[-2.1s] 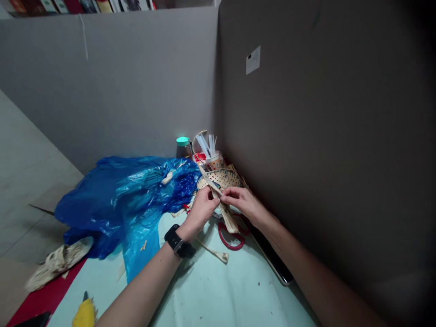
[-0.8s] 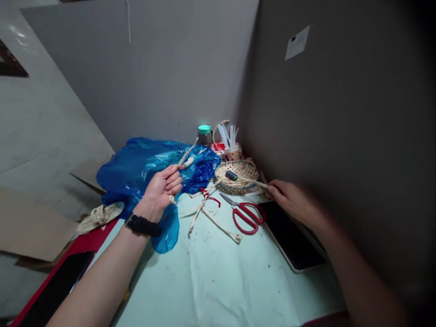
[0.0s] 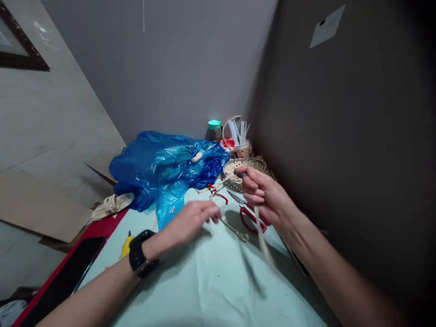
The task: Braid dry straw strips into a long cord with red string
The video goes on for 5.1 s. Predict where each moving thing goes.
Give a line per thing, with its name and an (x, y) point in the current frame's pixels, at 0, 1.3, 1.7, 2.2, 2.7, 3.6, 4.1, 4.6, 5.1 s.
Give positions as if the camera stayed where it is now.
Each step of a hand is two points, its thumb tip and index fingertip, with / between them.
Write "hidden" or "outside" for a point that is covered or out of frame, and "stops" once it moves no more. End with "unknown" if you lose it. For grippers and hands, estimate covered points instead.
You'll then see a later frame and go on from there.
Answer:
braided straw cord with red string: (217, 202) (216, 201) (213, 201) (211, 202) (208, 204) (208, 206) (204, 206) (201, 204) (202, 202)
long dry straw strip: (259, 223) (257, 246) (249, 248) (238, 250) (235, 253) (231, 258) (229, 252) (228, 247) (210, 256)
left hand: (218, 208)/(220, 223) (218, 208)/(215, 208) (218, 205)/(216, 209) (218, 204)/(215, 210) (214, 205)/(211, 209) (215, 207)/(213, 211) (211, 208)/(210, 209) (208, 208)/(207, 208) (206, 208)/(205, 207)
right hand: (246, 170)/(239, 173) (222, 203)/(222, 202) (220, 204)/(218, 208) (219, 207)/(218, 206) (220, 206)/(218, 207) (217, 211)/(217, 223) (212, 205)/(214, 211) (216, 204)/(212, 202) (214, 206)/(213, 214)

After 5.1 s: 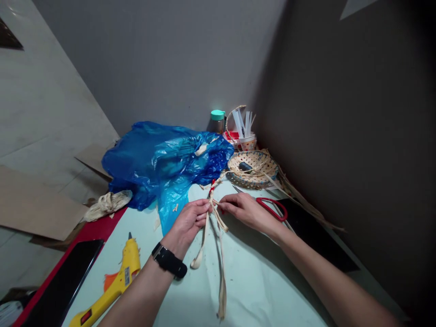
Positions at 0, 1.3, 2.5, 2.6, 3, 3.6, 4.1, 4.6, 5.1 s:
braided straw cord with red string: (212, 202) (214, 200) (216, 204) stops
long dry straw strip: (221, 259) (244, 248) (254, 253) (256, 254) (258, 255) hidden hidden (208, 263) (210, 259)
left hand: (215, 206)/(212, 206) (214, 206)/(218, 215) (221, 226)/(225, 219) (220, 229)/(225, 219) (219, 202)/(221, 208) (223, 207)/(221, 217) (221, 208)/(213, 220) (222, 209)/(222, 212) (225, 210)/(222, 215)
right hand: (223, 205)/(222, 213) (217, 207)/(217, 217) (222, 207)/(220, 215) (221, 208)/(222, 216) (223, 206)/(220, 218) (228, 209)/(231, 218) (223, 228)/(217, 223) (223, 204)/(223, 213) (225, 211)/(221, 208)

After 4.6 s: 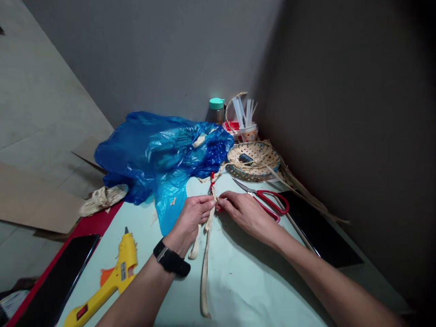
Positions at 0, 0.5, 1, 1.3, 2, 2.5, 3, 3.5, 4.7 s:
long dry straw strip: (206, 257) (208, 253) (206, 251) (206, 251) (205, 258) (207, 258) (213, 262) (212, 264) (199, 286)
long dry straw strip: hidden (313, 195) (297, 207) (285, 215) (254, 237) (253, 249) (249, 250) (258, 256) (258, 261)
right hand: (222, 197)/(222, 207) (224, 205)/(220, 202) (272, 171)/(271, 174) (283, 177)/(282, 183) (227, 202)/(226, 215) (225, 206)/(229, 214) (224, 201)/(228, 200) (227, 207)/(230, 216) (222, 202)/(223, 214)

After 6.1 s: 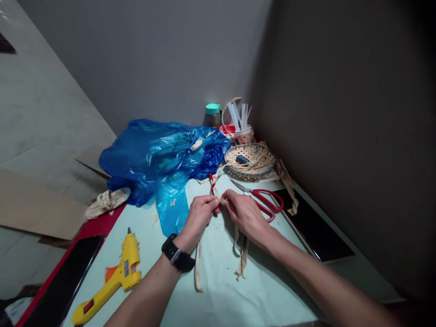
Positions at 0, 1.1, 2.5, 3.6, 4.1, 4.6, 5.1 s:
long dry straw strip: (244, 252) hidden (208, 273) (217, 297) (206, 271) (197, 282) (203, 273)
left hand: (222, 200)/(222, 209) (221, 202)/(215, 214) (214, 205)/(211, 195) (222, 228)/(226, 220) (225, 203)/(226, 208) (222, 206)/(225, 211) (221, 203)/(221, 212)
right hand: (224, 201)/(223, 205) (229, 210)/(224, 211) (215, 202)/(215, 212) (217, 205)/(216, 213) (218, 203)/(216, 213) (226, 205)/(224, 214) (228, 209)/(226, 211)

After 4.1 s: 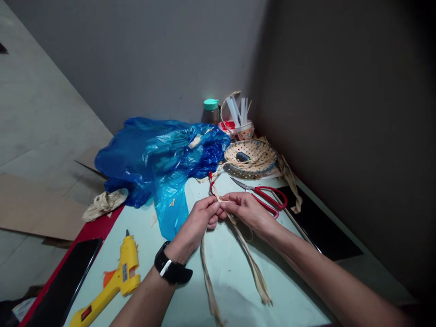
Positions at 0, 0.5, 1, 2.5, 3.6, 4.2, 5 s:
braided straw cord with red string: (217, 196) (218, 198) (220, 198) (213, 197) (213, 200) (214, 201) (225, 191)
long dry straw strip: (206, 275) (197, 287) (203, 277) (197, 275) (201, 288) (199, 291) (251, 245)
left hand: (225, 203)/(226, 208) (222, 206)/(225, 211) (221, 202)/(221, 212) (216, 207)/(215, 210) (216, 210)/(217, 204) (214, 210)/(216, 221) (235, 220)/(235, 207)
right hand: (218, 203)/(216, 213) (226, 205)/(224, 214) (228, 209)/(226, 211) (238, 191)/(236, 196) (215, 206)/(217, 218) (219, 207)/(219, 213) (228, 196)/(233, 199)

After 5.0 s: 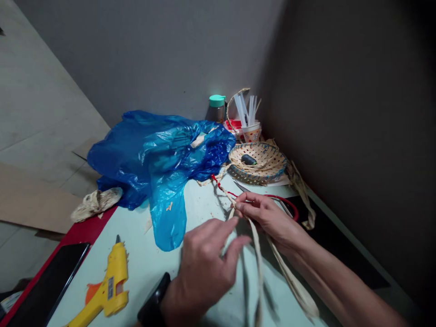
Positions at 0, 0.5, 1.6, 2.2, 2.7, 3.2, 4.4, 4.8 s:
braided straw cord with red string: (230, 200) (226, 200) (217, 206) (216, 206) stops
long dry straw strip: (259, 268) (264, 261) (266, 282) (267, 284) (268, 286) hidden hidden hidden
left hand: (241, 236)/(241, 219) (231, 207)/(228, 207) (224, 213)/(221, 217) (221, 221)/(220, 223) (220, 216)/(218, 224) (218, 216)/(218, 223) (220, 215)/(217, 223) (222, 219)/(222, 228)
right hand: (234, 206)/(238, 210) (230, 211)/(236, 217) (225, 217)/(224, 226) (235, 235)/(226, 235) (232, 213)/(231, 220) (249, 262)/(240, 262) (230, 222)/(227, 217) (231, 231)/(232, 236)

